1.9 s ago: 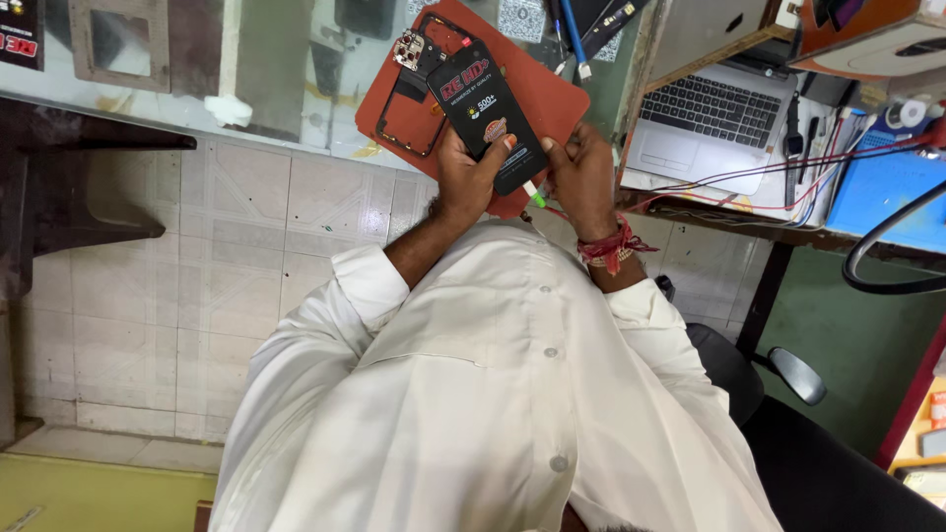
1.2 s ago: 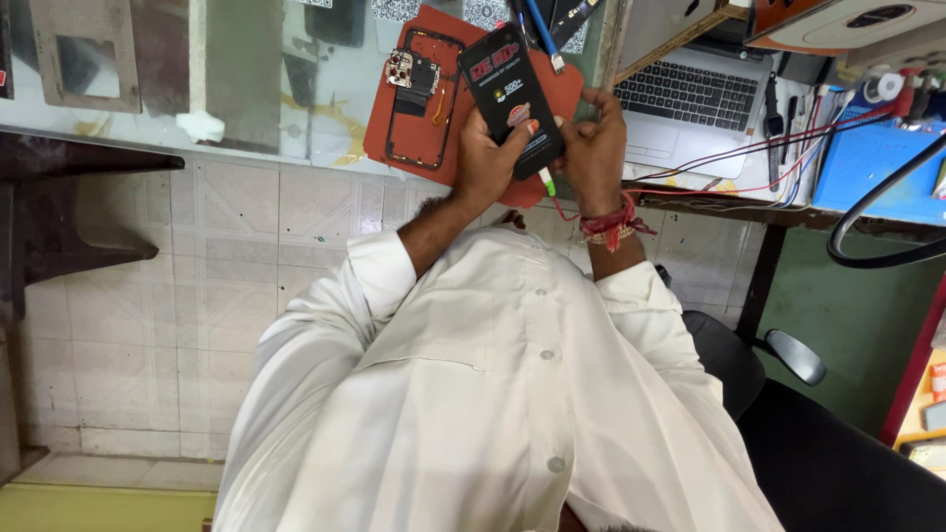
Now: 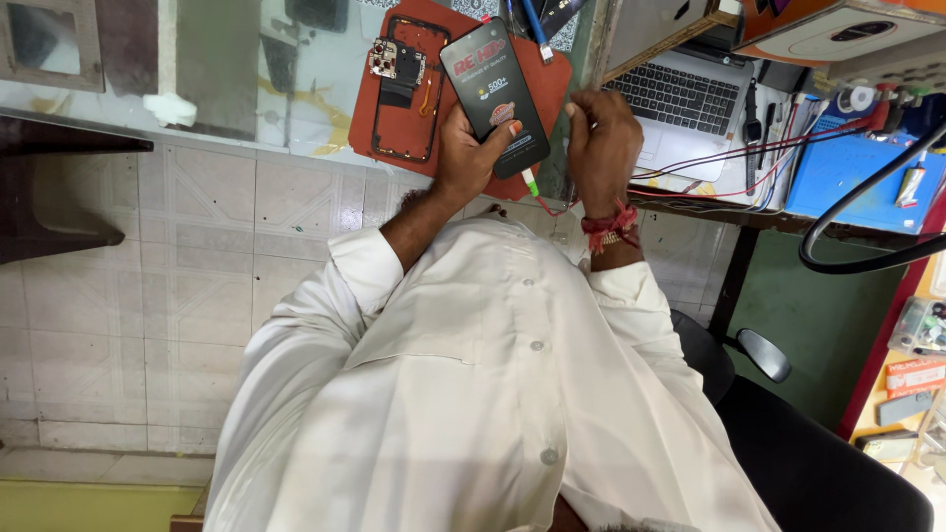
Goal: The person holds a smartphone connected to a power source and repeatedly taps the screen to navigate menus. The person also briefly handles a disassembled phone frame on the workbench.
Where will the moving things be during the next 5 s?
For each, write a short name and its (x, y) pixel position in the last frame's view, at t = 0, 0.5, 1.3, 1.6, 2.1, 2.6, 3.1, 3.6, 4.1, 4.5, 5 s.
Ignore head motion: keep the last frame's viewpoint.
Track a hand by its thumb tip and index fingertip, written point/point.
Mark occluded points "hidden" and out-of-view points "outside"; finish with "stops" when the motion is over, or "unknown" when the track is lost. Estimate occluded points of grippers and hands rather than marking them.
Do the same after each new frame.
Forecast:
black smartphone with printed screen film: (495, 99) (502, 102) (516, 97) (509, 103) (518, 105) (516, 104) (497, 114) (493, 118) (490, 122) (473, 109) (469, 100)
red power cable with green and white plug: (534, 189) (532, 193) hidden hidden (533, 198) (532, 197) (526, 204) (519, 211) (520, 214) hidden hidden
left hand: (514, 124)/(505, 107) (520, 132)/(512, 111) (514, 122)/(502, 73) (519, 127)/(503, 69) (524, 134)/(501, 68) (520, 132)/(499, 68) (512, 141)/(501, 60) (491, 146)/(518, 64) (495, 151)/(512, 67) (467, 131)/(506, 59) (462, 124)/(501, 54)
right hand: (572, 104)/(576, 100) (532, 131)/(529, 122) (536, 135)/(545, 130) (525, 144)/(536, 136) (538, 137)/(541, 131) (530, 138)/(533, 137) (504, 155)/(513, 142) (477, 165)/(511, 87) (476, 173)/(500, 87) (457, 207)/(506, 185) (441, 213)/(487, 187)

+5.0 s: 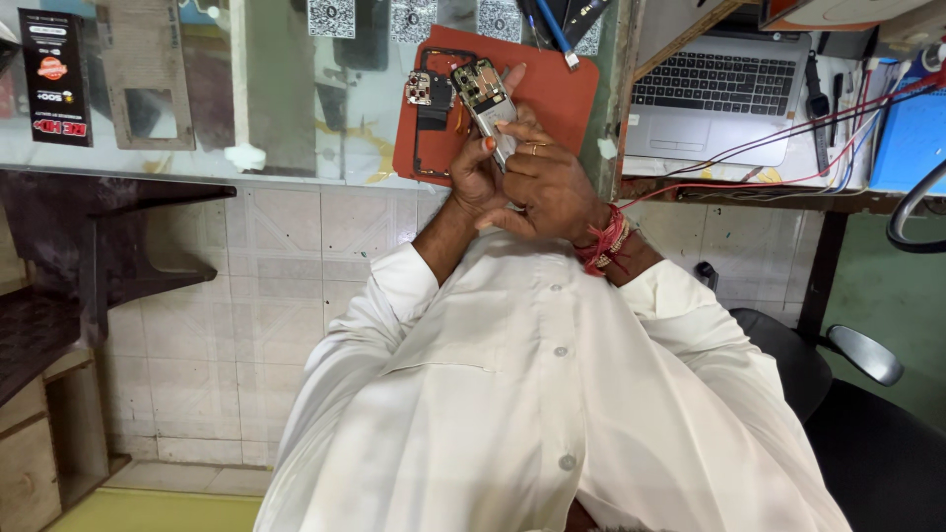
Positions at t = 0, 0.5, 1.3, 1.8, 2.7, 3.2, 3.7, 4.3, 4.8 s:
black smartphone with printed screen film: (494, 118) (489, 120) (488, 115) (493, 115) (495, 119) (530, 105) (535, 117) (534, 131) (532, 122)
left hand: (489, 141)/(521, 70) (491, 139)/(511, 72) (492, 139)/(508, 70) (495, 139)/(510, 74) (500, 135)/(508, 68) (555, 131)/(518, 80) (532, 143)/(510, 93) (527, 150)/(504, 99) (527, 146)/(503, 95)
right hand: (476, 228)/(519, 197) (484, 227)/(521, 189) (485, 228)/(528, 191) (488, 215)/(530, 189) (514, 190)/(552, 181) (552, 152)/(555, 140) (559, 154)/(562, 138) (573, 150)/(568, 143) (570, 149)/(565, 137)

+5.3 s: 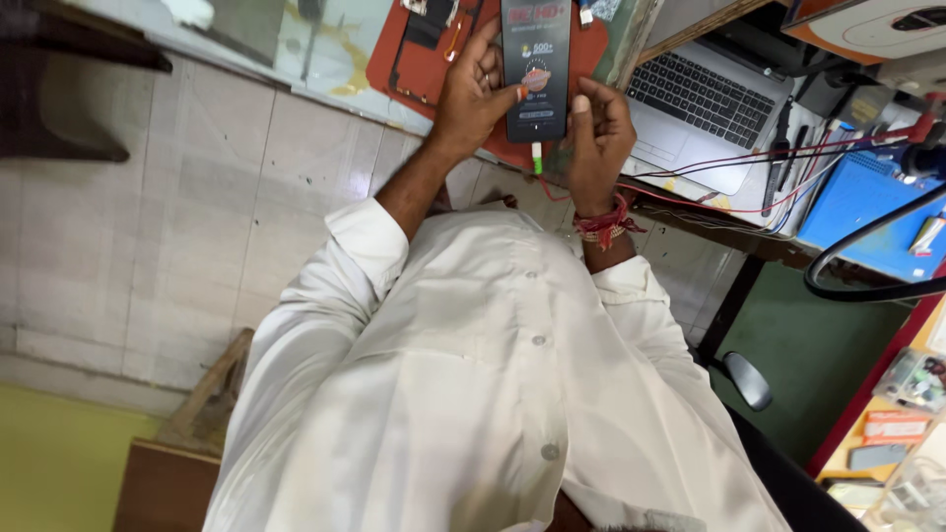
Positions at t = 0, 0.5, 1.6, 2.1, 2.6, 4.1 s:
right hand: (581, 100)/(581, 82) (565, 101)/(571, 83) (556, 100)/(559, 83) (557, 98)/(558, 84) (552, 101)/(557, 84) (551, 109)/(558, 92)

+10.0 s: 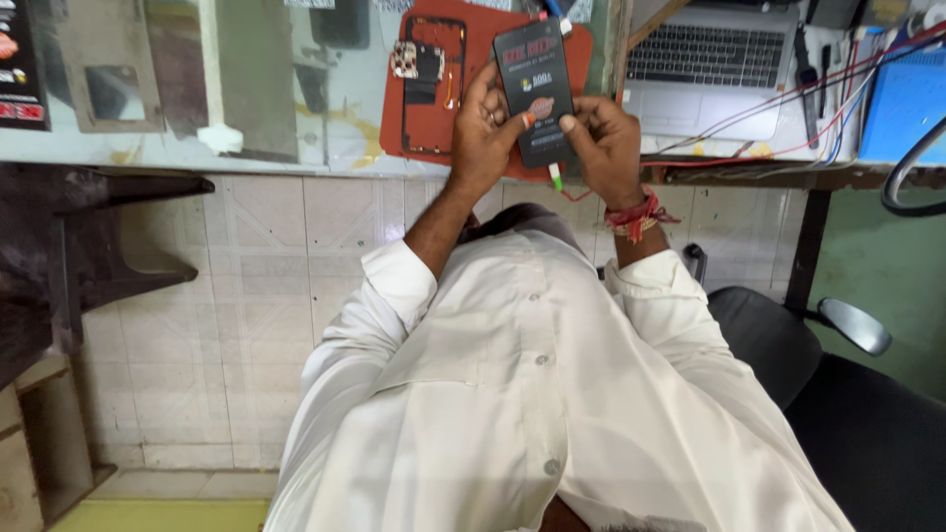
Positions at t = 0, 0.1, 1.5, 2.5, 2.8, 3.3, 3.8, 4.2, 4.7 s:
red power cable with green and white plug: (557, 183) (560, 183) (563, 181) (555, 182) (548, 183) (543, 185) stops
right hand: (564, 119)/(562, 106) (564, 116)/(561, 99) (540, 157)/(553, 115) (549, 94)/(542, 94) (549, 86)/(543, 87) (555, 90)/(546, 92) stops

